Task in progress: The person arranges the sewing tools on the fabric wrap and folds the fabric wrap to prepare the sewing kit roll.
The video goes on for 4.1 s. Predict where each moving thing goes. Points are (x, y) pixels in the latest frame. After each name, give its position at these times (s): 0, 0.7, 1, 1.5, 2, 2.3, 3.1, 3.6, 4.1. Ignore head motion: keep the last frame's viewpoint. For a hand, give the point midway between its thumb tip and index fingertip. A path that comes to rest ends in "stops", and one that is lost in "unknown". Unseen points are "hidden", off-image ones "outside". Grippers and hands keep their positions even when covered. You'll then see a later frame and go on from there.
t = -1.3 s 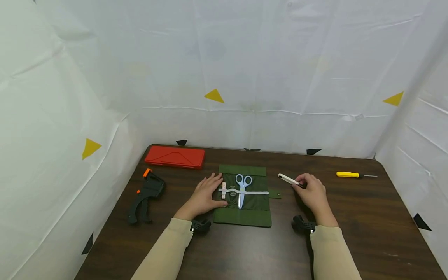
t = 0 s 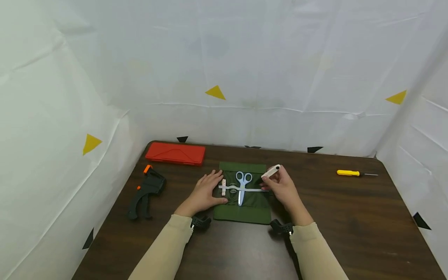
white-handled thread snips: (270, 173) (262, 175) (265, 174) (265, 175) (264, 174) (262, 173) (257, 176) (256, 179) (254, 185)
left hand: (228, 186) (231, 181) (247, 187) (250, 187) stops
right hand: (265, 172) (260, 174) (262, 172) (264, 169) (264, 168) (264, 167) (259, 170) (257, 173) (256, 176)

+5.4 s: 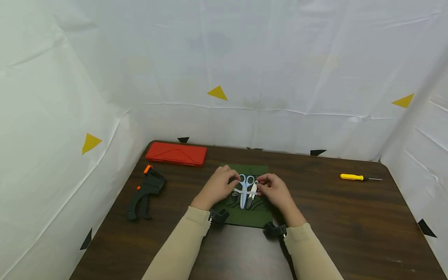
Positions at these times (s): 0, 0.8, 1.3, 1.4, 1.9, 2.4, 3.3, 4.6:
white-handled thread snips: (253, 193) (253, 191) (258, 186) (258, 186) (257, 180) (255, 173) (254, 173) hidden
green fabric sewing kit wrap: (244, 195) (244, 196) (251, 193) (252, 192) (251, 189) (255, 182) (256, 178) (257, 192)
left hand: (240, 180) (226, 179) (231, 184) (232, 183) (232, 185) (238, 188) (235, 185) (238, 178)
right hand: (257, 181) (259, 195) (267, 194) (269, 193) (271, 191) (265, 200) (278, 193) (278, 190)

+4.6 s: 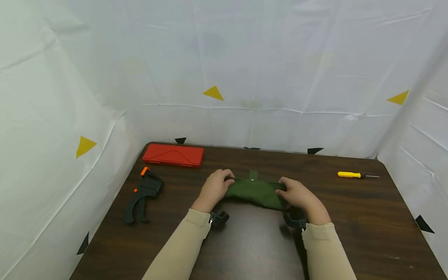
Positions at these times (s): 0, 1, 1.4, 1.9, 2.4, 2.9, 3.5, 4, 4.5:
left hand: (236, 178) (243, 183) (240, 182) (241, 177) (253, 188) stops
right hand: (276, 189) (277, 185) (278, 182) (275, 183) (275, 178) (257, 170) (257, 173) (255, 182) (256, 185)

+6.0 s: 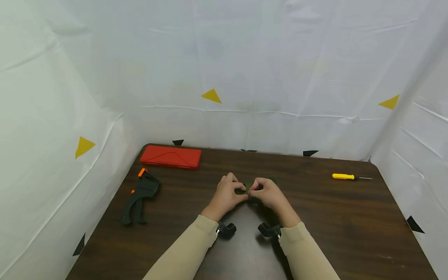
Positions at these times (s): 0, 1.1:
right hand: (251, 190) (264, 175)

